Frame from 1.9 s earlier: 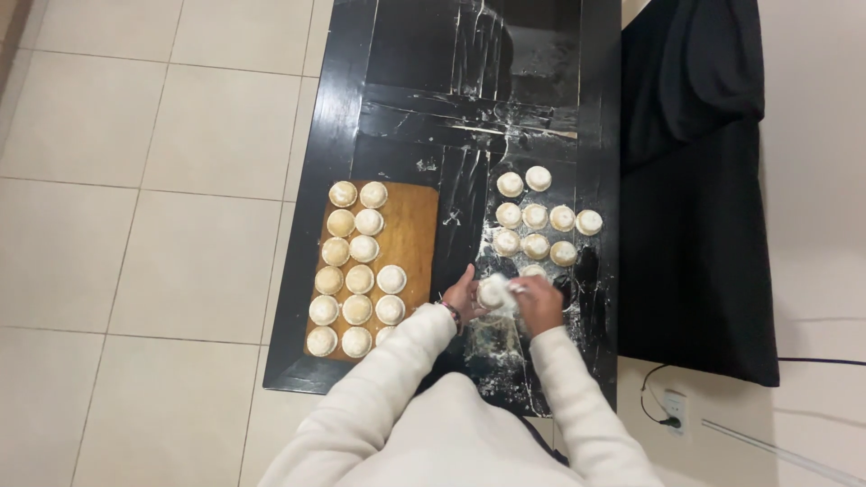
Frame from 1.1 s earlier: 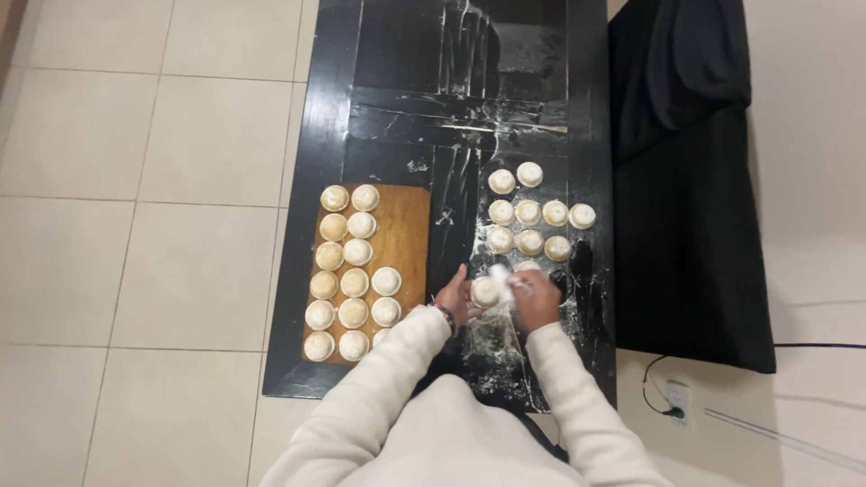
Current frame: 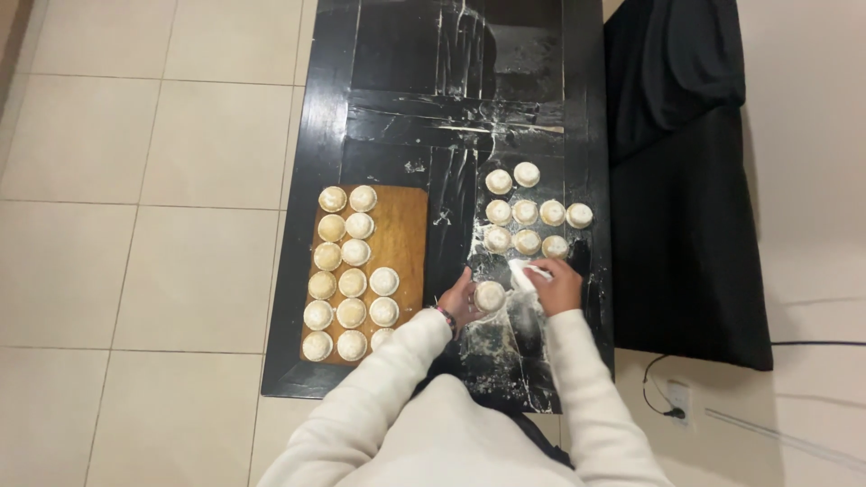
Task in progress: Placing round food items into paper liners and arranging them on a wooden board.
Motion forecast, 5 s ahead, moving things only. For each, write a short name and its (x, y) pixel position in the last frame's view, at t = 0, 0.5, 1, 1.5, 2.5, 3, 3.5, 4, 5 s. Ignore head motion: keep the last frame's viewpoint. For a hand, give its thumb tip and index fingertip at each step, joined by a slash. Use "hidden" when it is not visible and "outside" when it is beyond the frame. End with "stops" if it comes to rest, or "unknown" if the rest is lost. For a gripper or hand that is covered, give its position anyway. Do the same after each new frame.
folded white paper napkin: (524, 277) (511, 291) (520, 292) (501, 284) (503, 296) (478, 291) (477, 297) (508, 290) (500, 300)
round powdered pastry: (490, 295) (487, 288) (486, 284) (494, 300) (481, 282) (467, 286) (463, 291) (466, 294) (395, 244)
left hand: (465, 266)/(488, 282) (464, 264)/(490, 279) (462, 262)/(486, 275) (467, 263)/(496, 289) (462, 260)/(489, 270) (459, 255)/(496, 258) (458, 261)/(494, 265) (461, 263)/(495, 267) (401, 243)/(393, 233)
right hand: (527, 270)/(533, 263) (515, 291)/(521, 287) (521, 294)/(530, 289) (516, 283)/(505, 281) (518, 307)/(508, 296) (492, 296)/(488, 286) (487, 297)/(484, 287) (513, 295)/(515, 285) (503, 300)/(508, 292)

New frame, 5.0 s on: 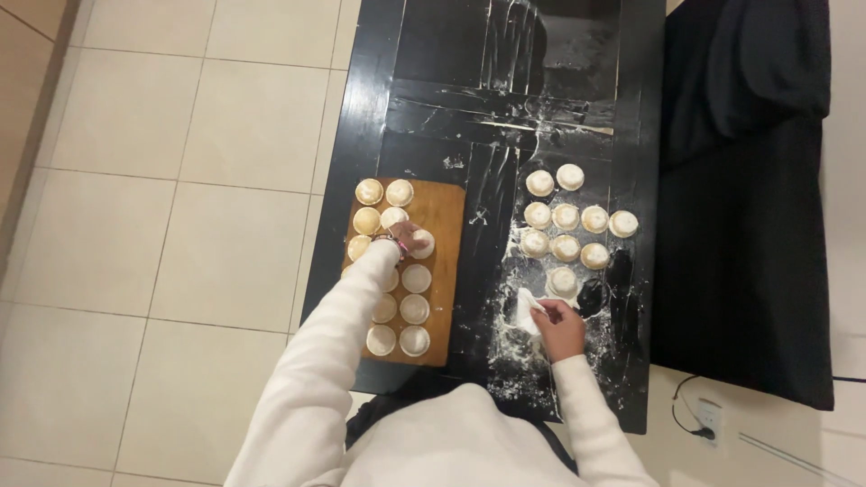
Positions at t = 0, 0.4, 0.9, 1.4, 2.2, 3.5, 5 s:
folded white paper napkin: (528, 311) (525, 310) (530, 312) (541, 323) (545, 343) (554, 347) (530, 311)
round powdered pastry: (421, 243) (417, 246) (413, 243) (419, 250) (429, 261) stops
round powdered pastry: (562, 281) (562, 281) (562, 281) (562, 281) (565, 281) (547, 304) (524, 300)
left hand: (428, 244)/(420, 233) (423, 244)/(415, 235) (419, 236)/(407, 229) (429, 232)/(416, 228) (558, 294)/(545, 268) (541, 316)/(533, 301) (500, 271)/(529, 286)
right hand: (531, 311)/(537, 303) (528, 310)/(533, 303) (532, 313)/(538, 304) (547, 321)/(552, 314) (548, 338)/(557, 311) (557, 340)/(554, 327) (532, 310)/(538, 307)

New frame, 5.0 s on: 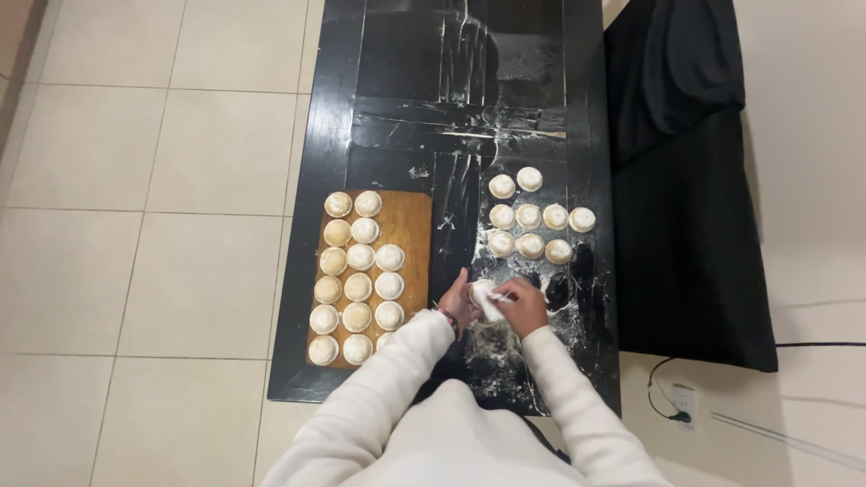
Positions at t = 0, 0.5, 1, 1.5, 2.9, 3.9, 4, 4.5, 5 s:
folded white paper napkin: (489, 300) (512, 278) (499, 281) (494, 288) (510, 280) (502, 281) (483, 291) (506, 286) (483, 288)
left hand: (462, 268)/(491, 281) (486, 289)/(491, 285) (494, 307)/(492, 291) (491, 302)/(491, 286) (491, 312)/(483, 297) (489, 309)/(477, 298) (490, 307)/(477, 296) (489, 306)/(477, 300) (490, 303)/(479, 290)
right hand: (490, 299)/(495, 295) (521, 278)/(519, 270) (511, 275)/(502, 275) (505, 292)/(501, 283) (526, 279)/(514, 279) (518, 281)/(507, 279) (498, 292)/(490, 290) (519, 287)/(509, 284) (501, 290)/(491, 286)

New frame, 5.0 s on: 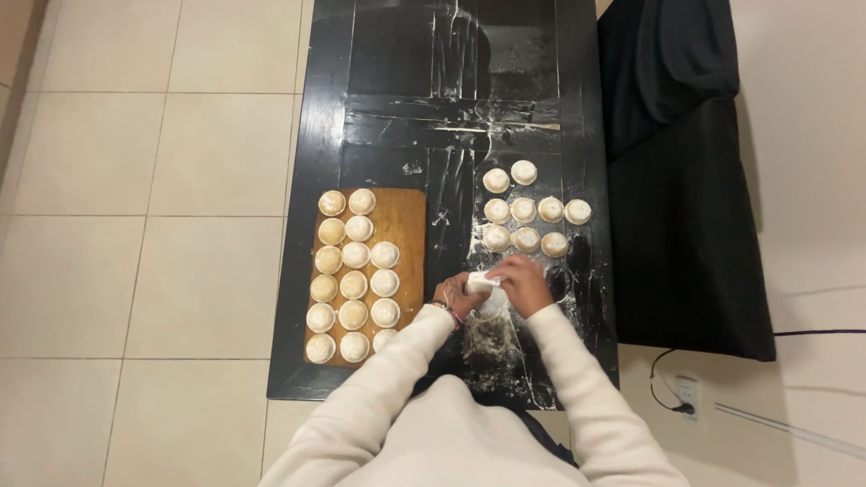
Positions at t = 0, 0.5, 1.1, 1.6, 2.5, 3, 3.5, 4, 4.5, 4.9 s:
folded white paper napkin: (482, 281) (505, 274) (492, 282) (500, 267) (505, 275) (486, 280) (492, 299) (495, 300) (500, 302) (551, 316)
round powdered pastry: (478, 287) (475, 284) (479, 291) (476, 288) (477, 283) (479, 283) (416, 236) (385, 208) (373, 223) (373, 223)
left hand: (490, 296)/(478, 284) (486, 294)/(477, 282) (488, 299)/(478, 287) (484, 302)/(482, 288) (467, 268)/(477, 274) (470, 265)/(485, 274) (432, 244)/(421, 233) (393, 211)/(381, 199) (382, 205)/(370, 191) (450, 230)/(446, 221)
right hand: (500, 282)/(489, 278) (519, 276)/(509, 274) (506, 280)/(496, 281) (515, 275)/(505, 263) (519, 280)/(508, 273) (494, 283)/(485, 282) (504, 308)/(494, 297) (505, 308)/(497, 297) (511, 311)/(503, 299) (555, 311)/(563, 308)

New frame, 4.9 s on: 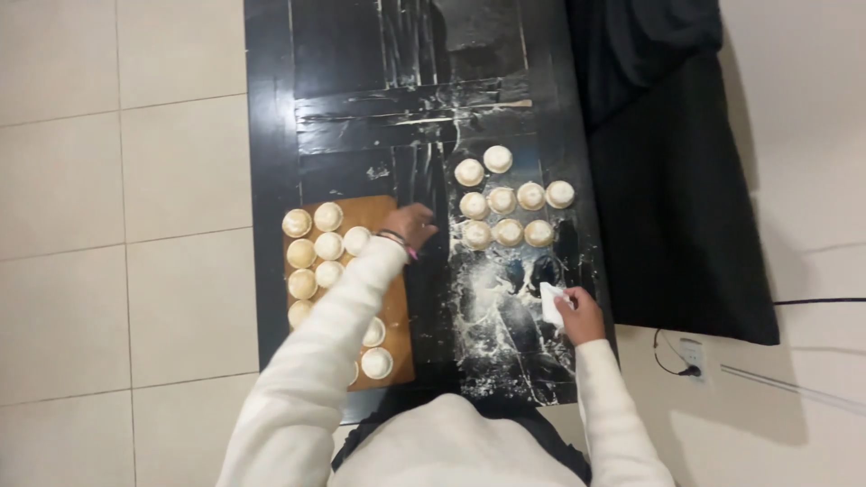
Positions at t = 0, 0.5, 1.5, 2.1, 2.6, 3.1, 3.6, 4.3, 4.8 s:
folded white paper napkin: (552, 303) (528, 301) (519, 290) (514, 289) (520, 306) (522, 321) (497, 334) (500, 329) (499, 304)
round powdered pastry: (539, 233) (539, 233) (540, 237) (547, 237) (522, 250) (494, 273) (475, 286) (483, 287) (489, 280)
left hand: (436, 229)/(431, 218) (537, 240)/(536, 219) (545, 240)/(531, 222) (553, 237)/(539, 223) (513, 267)/(519, 251) (477, 257)/(485, 260) (462, 271)/(471, 269) (471, 272)/(480, 271) (476, 258)/(493, 262)
right hand: (556, 298)/(565, 293) (531, 294)/(536, 273) (521, 283)/(526, 252) (518, 283)/(529, 255) (522, 298)/(517, 280) (523, 313)/(518, 300) (497, 324)/(491, 306) (499, 323)/(500, 299) (509, 300)/(499, 287)

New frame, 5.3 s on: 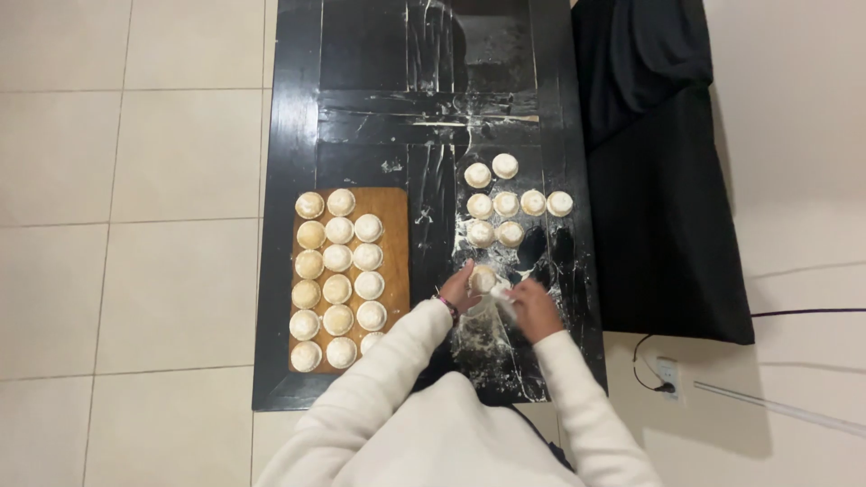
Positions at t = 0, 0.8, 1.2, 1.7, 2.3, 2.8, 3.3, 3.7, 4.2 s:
folded white paper napkin: (502, 294) (503, 282) (503, 281) (510, 276) (521, 281) (514, 311) (514, 321) (502, 317) (497, 327)
left hand: (470, 260)/(485, 267) (464, 262)/(481, 270) (466, 264)/(480, 271) (463, 263)/(479, 271) (465, 267)/(477, 278) (480, 300)/(480, 284) (475, 296)/(486, 279) (475, 278)/(483, 268) (476, 278)/(470, 269)
right hand: (503, 305)/(496, 296) (512, 293)/(504, 288) (515, 276)/(514, 269) (511, 277)/(510, 269) (525, 274)/(530, 266) (520, 284)/(518, 285) (502, 287)/(490, 293) (504, 285)/(495, 283) (487, 293)/(479, 300)

